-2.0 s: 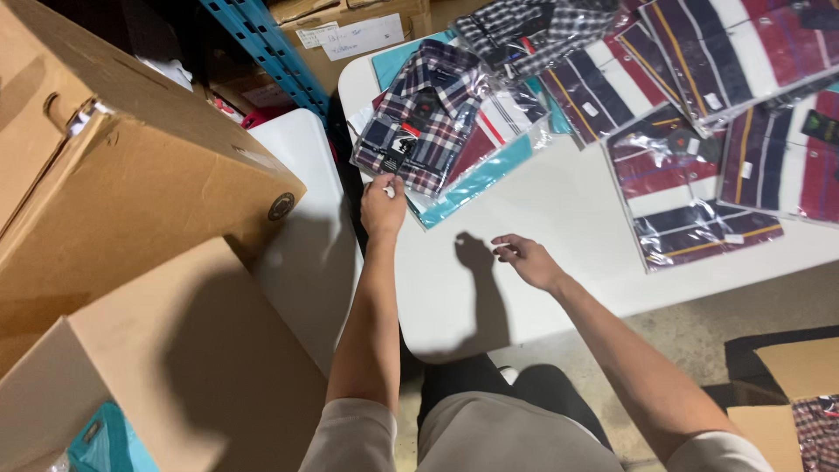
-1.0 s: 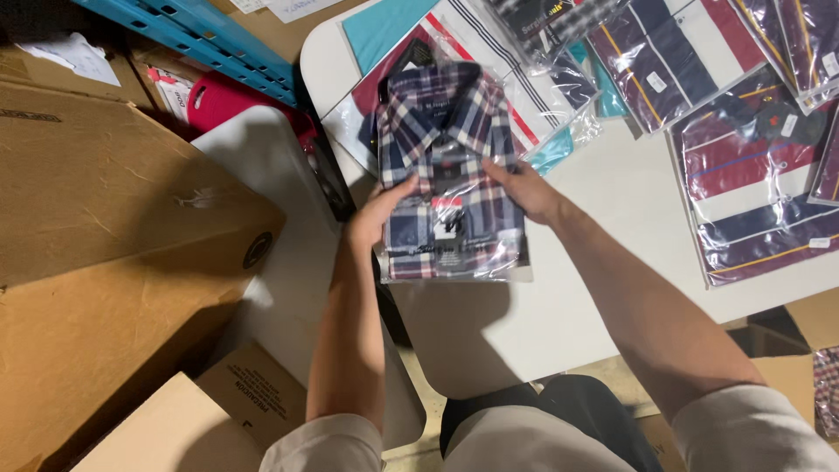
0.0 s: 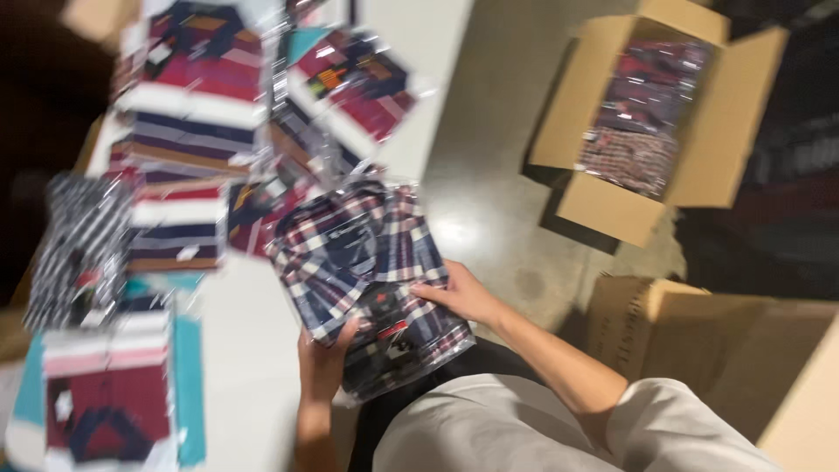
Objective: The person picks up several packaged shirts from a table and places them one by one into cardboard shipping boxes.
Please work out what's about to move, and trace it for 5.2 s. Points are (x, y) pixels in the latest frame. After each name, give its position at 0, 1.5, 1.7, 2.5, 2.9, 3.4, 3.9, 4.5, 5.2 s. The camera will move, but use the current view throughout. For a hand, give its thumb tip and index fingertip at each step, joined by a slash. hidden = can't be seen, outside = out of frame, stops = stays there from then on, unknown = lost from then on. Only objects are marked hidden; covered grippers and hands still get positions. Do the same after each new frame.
bagged navy and white plaid shirt: (374, 288) outside outside outside outside (703, 20) (689, 30) stops
left hand: (354, 320)/(337, 303) outside outside outside outside (655, 38)/(649, 33) (640, 55)/(653, 46) (620, 1)/(612, 7) outside
right hand: (412, 290)/(406, 269) outside outside outside outside (651, 67)/(651, 72) (639, 71)/(638, 77) (573, 59)/(567, 66) (550, 1)/(554, 6)

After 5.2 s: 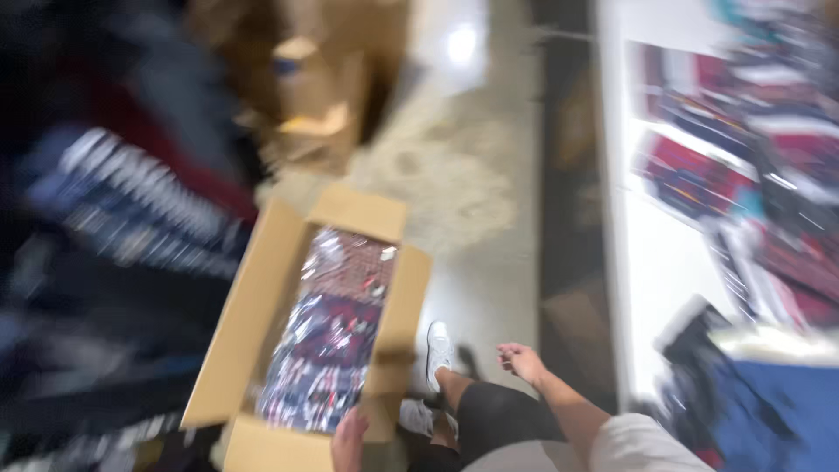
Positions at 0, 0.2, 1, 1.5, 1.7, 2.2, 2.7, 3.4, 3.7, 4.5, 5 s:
bagged polo with wide maroon, white and navy stripes: (697, 160) (697, 160) (697, 160) (697, 160) (697, 160) (704, 143) outside outside outside outside outside
left hand: (358, 413)/(355, 400) (369, 395)/(368, 385) outside (651, 227)/(666, 228) (578, 209)/(585, 210) (540, 153)/(546, 158) outside outside outside outside outside
right hand: (505, 347)/(495, 349) (534, 350)/(528, 347) (631, 288)/(616, 282) (649, 269)/(634, 269) (643, 240)/(634, 242) (696, 180)/(683, 200) outside outside outside outside outside

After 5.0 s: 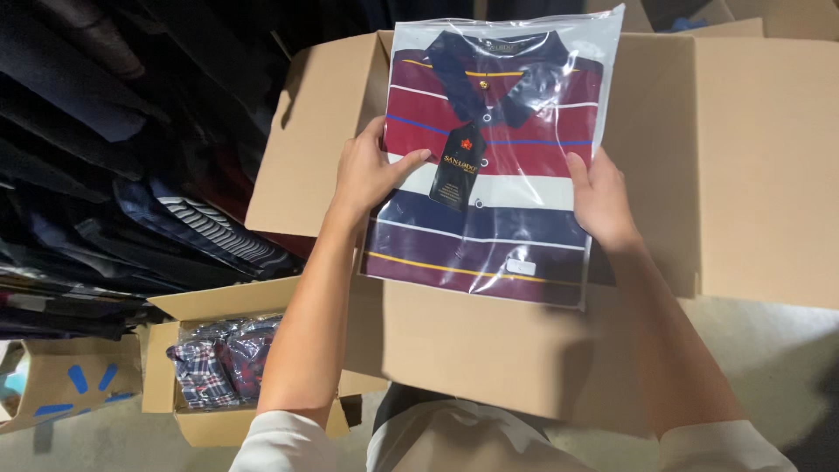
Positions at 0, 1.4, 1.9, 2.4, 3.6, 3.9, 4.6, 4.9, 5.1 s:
bagged polo with wide maroon, white and navy stripes: (488, 164) (452, 171) (563, 249) stops
bagged polo with wide maroon, white and navy stripes: outside outside outside outside outside outside outside (698, 451) (611, 366)
left hand: (429, 155)/(399, 128) (455, 205)/(455, 153) outside outside outside outside (655, 451)/(644, 441) (544, 377)/(547, 358) (473, 324)/(474, 305)
right hand: (575, 155)/(572, 151) (560, 176)/(548, 172) outside outside outside outside outside outside/(772, 447) (684, 391)/(678, 352)

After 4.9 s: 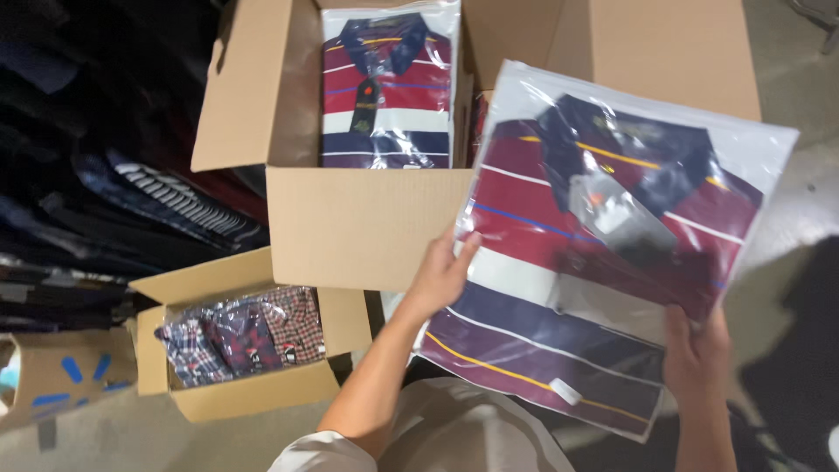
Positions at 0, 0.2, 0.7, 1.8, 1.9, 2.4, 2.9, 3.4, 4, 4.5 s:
bagged polo with wide maroon, white and navy stripes: (596, 256) (504, 182) (362, 39) (365, 71) (369, 65) hidden hidden hidden hidden hidden
left hand: (477, 235)/(483, 226) (406, 189)/(409, 179) (314, 61)/(303, 50) (423, 103)/(409, 81) (457, 78)/(444, 68) (669, 394)/(665, 390) outside outside outside outside
right hand: (678, 310)/(687, 280) (597, 227)/(596, 202) (448, 47)/(450, 29) (462, 108)/(445, 94) (470, 84)/(457, 102) outside/(650, 449) outside outside outside outside

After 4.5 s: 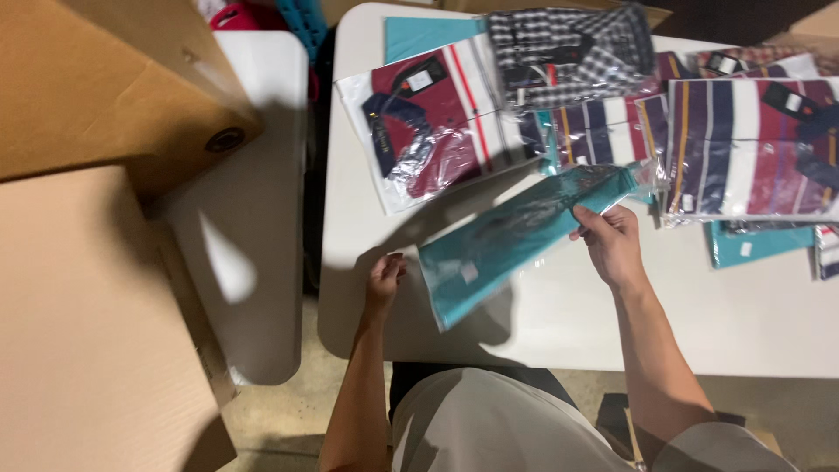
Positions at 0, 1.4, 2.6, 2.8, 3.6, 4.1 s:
bagged teal polo shirt: (527, 240) (470, 425) outside outside outside outside
left hand: (397, 258)/(401, 254) outside/(399, 457) outside outside outside outside
right hand: (575, 210)/(579, 218) (542, 330)/(563, 348) outside outside outside (27, 360)/(84, 325)

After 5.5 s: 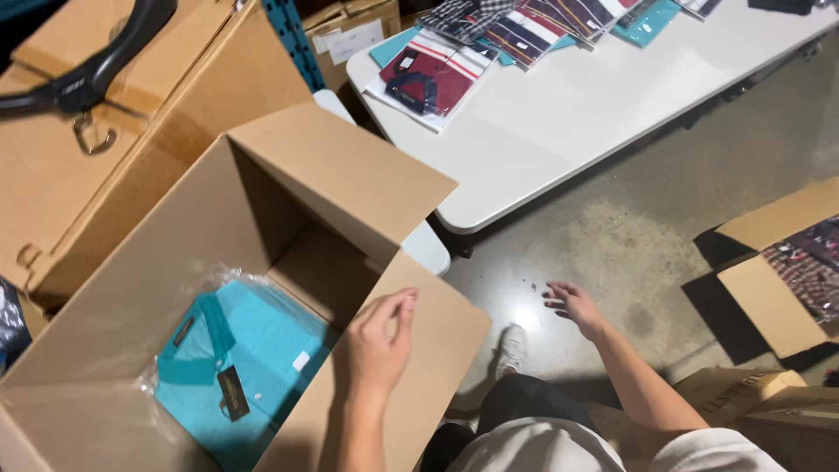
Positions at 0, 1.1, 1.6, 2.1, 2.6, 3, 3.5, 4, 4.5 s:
bagged maroon polo with thin red stripe on white: (430, 79) (430, 79) (430, 79) (426, 72) (478, 30) (622, 31) (755, 54) (838, 89) outside
left hand: (407, 303)/(415, 294) (472, 154)/(468, 161) (408, 149)/(399, 157) (415, 109)/(407, 120) (473, 63)/(467, 59) (563, 19)/(567, 17) (675, 71)/(662, 77) (781, 75)/(769, 88) outside
right hand: (555, 285)/(546, 285) (625, 202)/(615, 209) (535, 127)/(529, 136) (542, 136)/(536, 146) (552, 71)/(550, 72) (671, 23)/(671, 24) (812, 61)/(811, 69) outside outside

